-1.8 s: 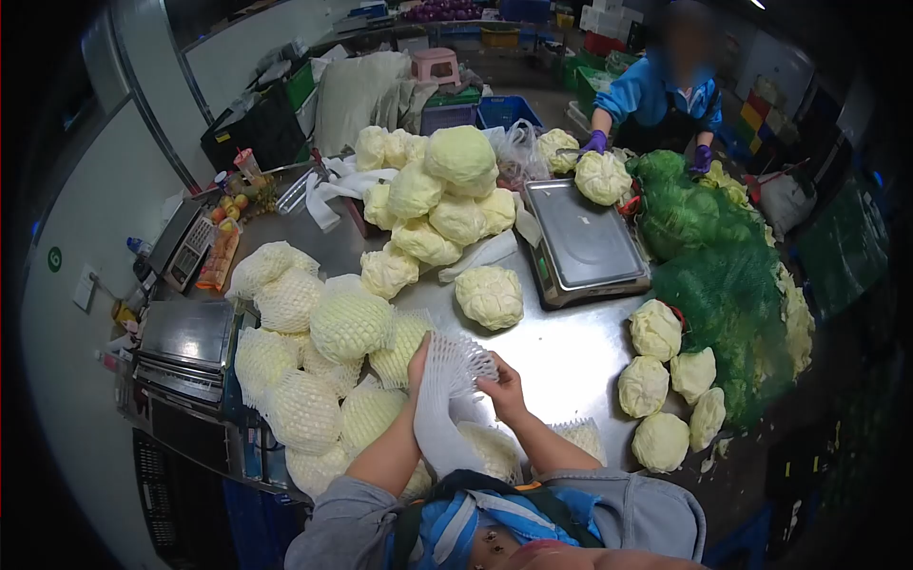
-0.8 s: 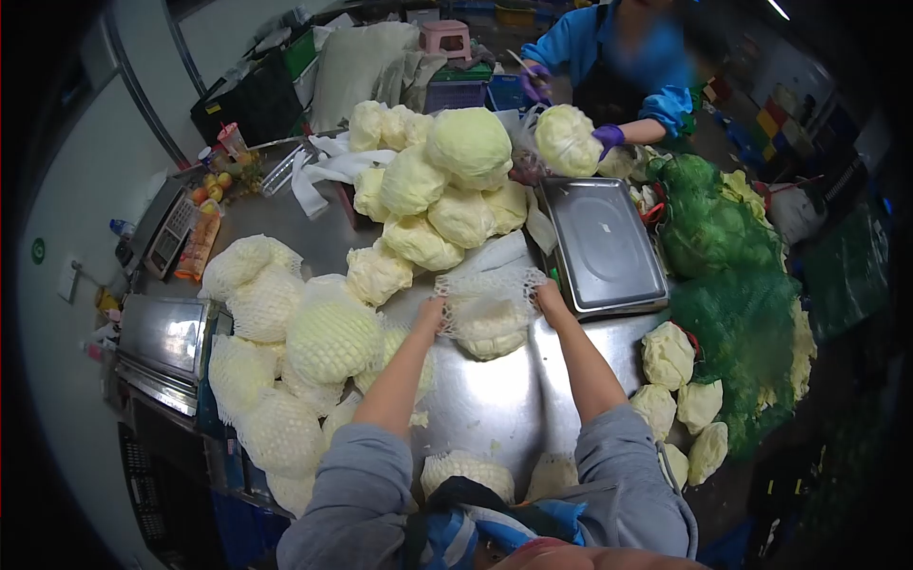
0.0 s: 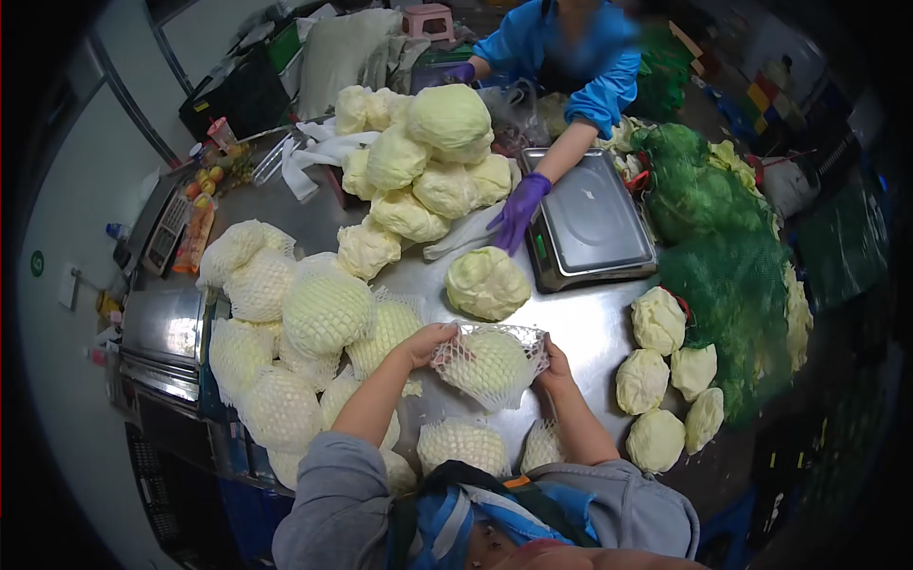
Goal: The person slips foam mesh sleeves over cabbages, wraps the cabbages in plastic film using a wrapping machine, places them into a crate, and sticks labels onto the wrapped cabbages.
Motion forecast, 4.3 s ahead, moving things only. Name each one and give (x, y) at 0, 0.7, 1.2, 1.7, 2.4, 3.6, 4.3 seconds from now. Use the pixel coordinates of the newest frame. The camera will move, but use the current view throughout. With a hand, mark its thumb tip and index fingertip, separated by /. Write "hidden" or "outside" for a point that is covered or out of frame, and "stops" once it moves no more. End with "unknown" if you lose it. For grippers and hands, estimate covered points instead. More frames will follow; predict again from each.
white foam mesh sleeve: (489, 362) (434, 419) (390, 438) stops
pale green cabbage: (489, 365) (432, 421) (388, 439) (393, 432) stops
bare pale green cabbage: hidden hidden hidden (480, 361) (505, 384) stops
left hand: (456, 332)/(464, 341) (401, 385)/(401, 366) (384, 403)/(401, 379) (436, 388)/(441, 362) (388, 433)/(392, 403) outside (320, 547)/(321, 545)
right hand: (544, 333)/(527, 331) (486, 361)/(467, 367) (451, 366)/(460, 340) (499, 348)/(512, 332) (527, 344)/(530, 333) (441, 318)/(453, 269) unknown

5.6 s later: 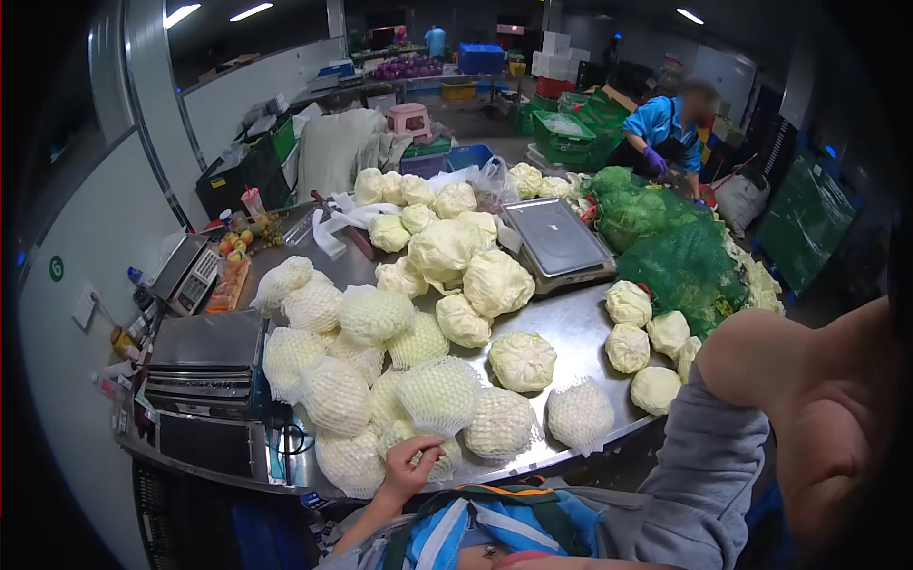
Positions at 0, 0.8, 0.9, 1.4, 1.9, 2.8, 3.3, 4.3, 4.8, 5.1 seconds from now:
cabbage in foam mesh: (337, 395) (337, 395) (337, 395) (337, 395) (337, 395) (302, 367) (159, 346) (170, 339) (174, 333) (167, 332)
clear plastic film sheet: hidden hidden hidden hidden hidden hidden hidden (179, 390) (198, 337) (189, 338)
left hand: (432, 448)/(435, 441) (465, 495)/(470, 495) (519, 539)/(547, 553) unknown

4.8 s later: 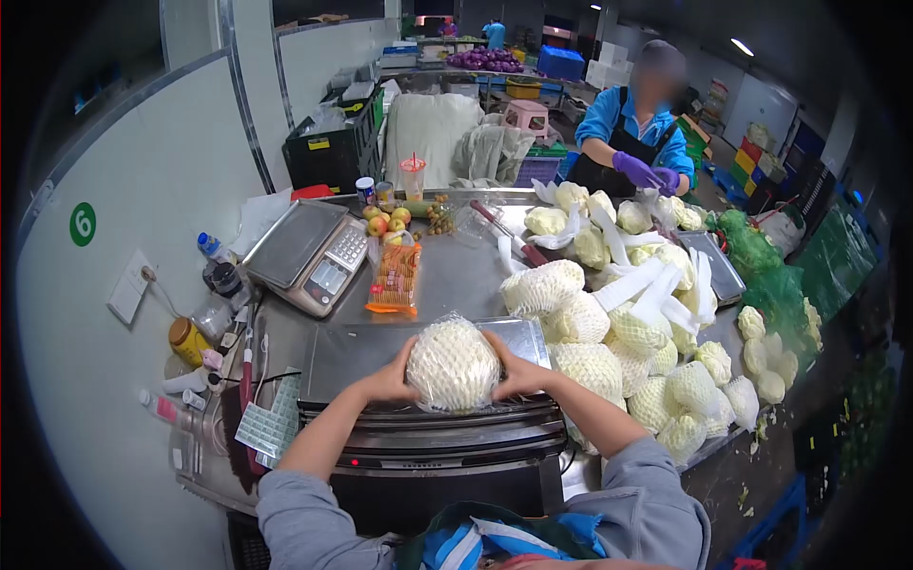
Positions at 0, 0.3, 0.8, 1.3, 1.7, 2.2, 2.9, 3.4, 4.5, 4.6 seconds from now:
cabbage in foam mesh: (452, 365) (453, 367) (469, 500) (490, 537) (500, 551) outside (291, 550) stops
cabbage in foam mesh: (586, 376) (586, 376) (586, 376) (586, 376) (586, 376) (586, 376) (586, 376) (586, 386) (438, 373) (438, 373)
clear plastic film sheet: (452, 362) (452, 367) (472, 498) (489, 534) (500, 546) outside (291, 550) stops
left hand: (422, 378)/(417, 337) (428, 407)/(416, 332) (403, 498)/(434, 510) (411, 552)/(420, 567) (487, 553)/(484, 547) outside (267, 564)/(264, 568) (270, 493)/(268, 488) (342, 421)/(359, 407) (343, 430)/(362, 424)
right hand: (488, 379)/(488, 330) (492, 405)/(482, 333) (510, 482)/(494, 498) (556, 521)/(551, 532) (532, 526)/(507, 534) outside/(353, 567) (600, 406)/(614, 390) (604, 391)/(611, 382) (544, 413)/(531, 400) (549, 422)/(530, 416)

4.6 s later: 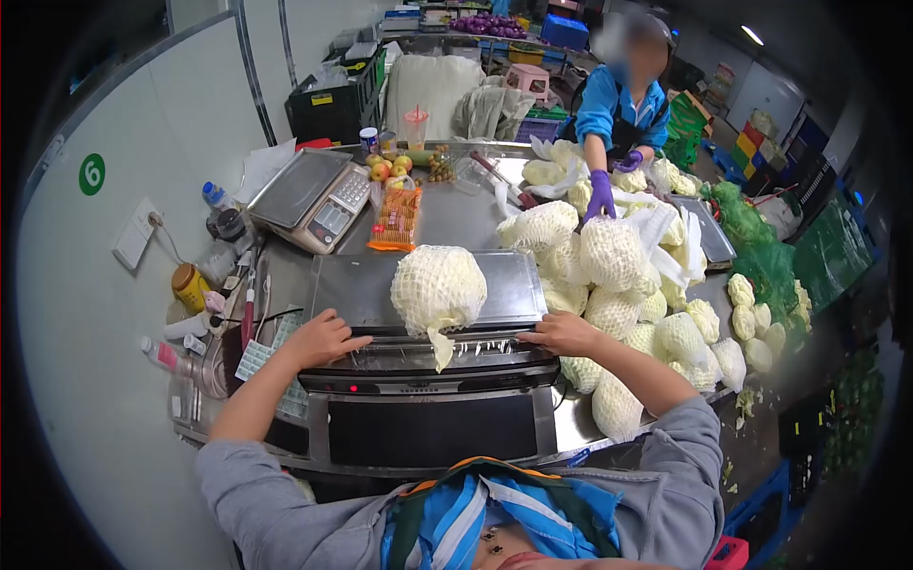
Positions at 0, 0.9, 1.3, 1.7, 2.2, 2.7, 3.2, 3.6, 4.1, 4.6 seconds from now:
cabbage in foam mesh: (438, 289) (437, 286) (444, 293) (464, 415) (476, 471) (482, 513) (321, 519) (346, 508) (334, 504) (334, 504)
cabbage in foam mesh: (612, 254) (612, 254) (612, 254) (612, 254) (612, 254) (612, 254) (612, 254) (612, 254) (612, 251) (540, 260)
clear plastic film sheet: (449, 346) (437, 287) (444, 296) (464, 416) (476, 471) (484, 511) (322, 518) (347, 508) (334, 504) (334, 504)
left hand: (346, 345)/(365, 339) (405, 301)/(400, 261) (417, 341)/(397, 267) (402, 425)/(429, 433) (400, 474)/(406, 492) (469, 490)/(488, 482) (318, 533)/(319, 520) (341, 527)/(328, 517) (300, 432)/(299, 429) (467, 331)/(437, 295)
right hand: (542, 345)/(524, 337) (478, 315)/(470, 258) (483, 328)/(480, 260) (510, 408)/(497, 420) (543, 459)/(541, 473) (502, 459)/(480, 462) (372, 543)/(352, 511) (412, 470)/(406, 456) (626, 256)/(615, 268) (577, 274)/(559, 272)

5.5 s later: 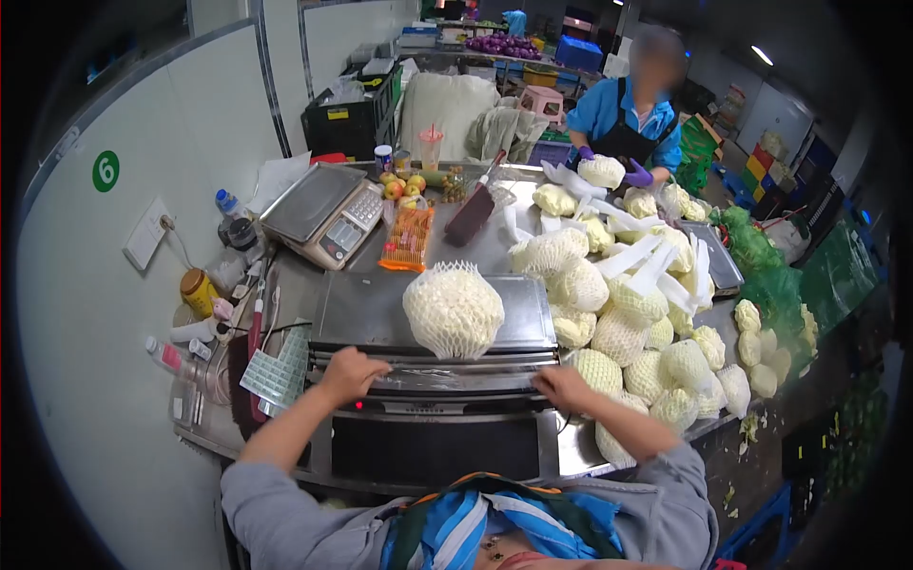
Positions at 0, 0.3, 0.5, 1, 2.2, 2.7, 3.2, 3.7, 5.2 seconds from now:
cabbage in foam mesh: (454, 311) (454, 311) (453, 308) (451, 307) (451, 307) (451, 307) (453, 307) (456, 301) (464, 445)
clear plastic film sheet: (454, 378) (457, 284) (453, 307) (451, 307) (451, 307) (451, 307) (453, 307) (456, 301) (464, 445)
left hand: (380, 373)/(388, 367) (373, 234)/(381, 239) (420, 307)/(424, 281) (309, 448)/(327, 403) (406, 424)/(455, 424) (459, 397)/(452, 339) (417, 347)/(433, 279) (449, 332)/(448, 314) (418, 459)/(414, 450)
right hand: (536, 384)/(537, 380) (542, 238)/(532, 237) (486, 308)/(483, 280) (579, 288)/(583, 273) (506, 441)/(501, 410) (502, 403)/(500, 355) (495, 344)/(481, 275) (501, 343)/(490, 281) (509, 438)/(499, 432)

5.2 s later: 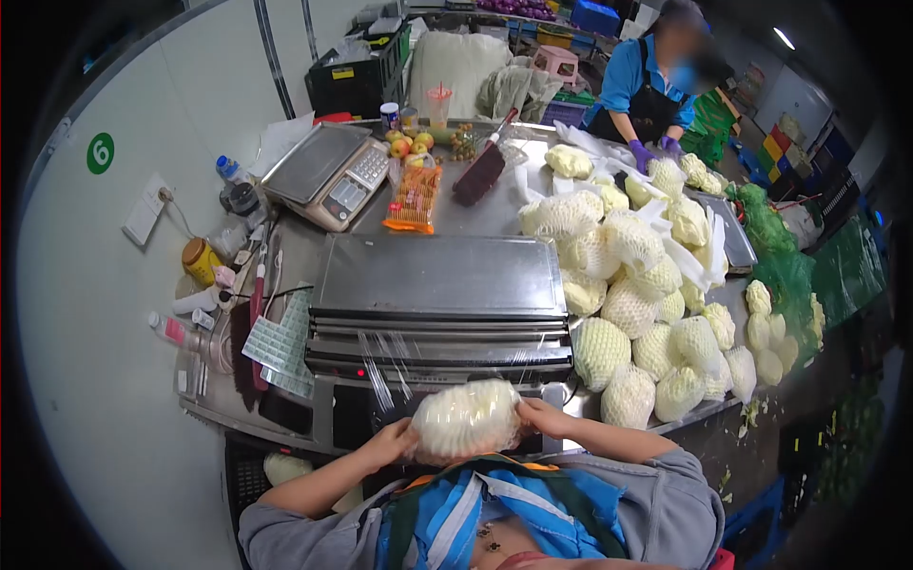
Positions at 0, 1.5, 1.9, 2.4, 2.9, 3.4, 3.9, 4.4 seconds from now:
cabbage in foam mesh: (466, 419) (325, 522) (289, 526) (296, 528) (307, 530) (336, 536) hidden hidden
cabbage in foam mesh: (632, 238) (632, 238) (632, 238) (632, 238) (636, 231) (542, 267) (454, 275) (454, 274)
clear plastic film sheet: (466, 419) (325, 522) (289, 526) (296, 528) (307, 530) (336, 536) hidden hidden
left hand: (419, 431)/(416, 420) (327, 518)/(328, 497) (298, 541)/(296, 544) (247, 433)/(243, 428) (397, 355)/(400, 357) (544, 301)/(494, 246) (417, 256)/(415, 231) (385, 339)/(397, 333)
right hand: (513, 413)/(504, 404) (363, 510)/(349, 466) (399, 474)/(393, 464) (634, 300)/(647, 288) (640, 248)/(640, 214) (597, 261)/(577, 251) (502, 305)/(510, 304) (539, 349)/(527, 339)

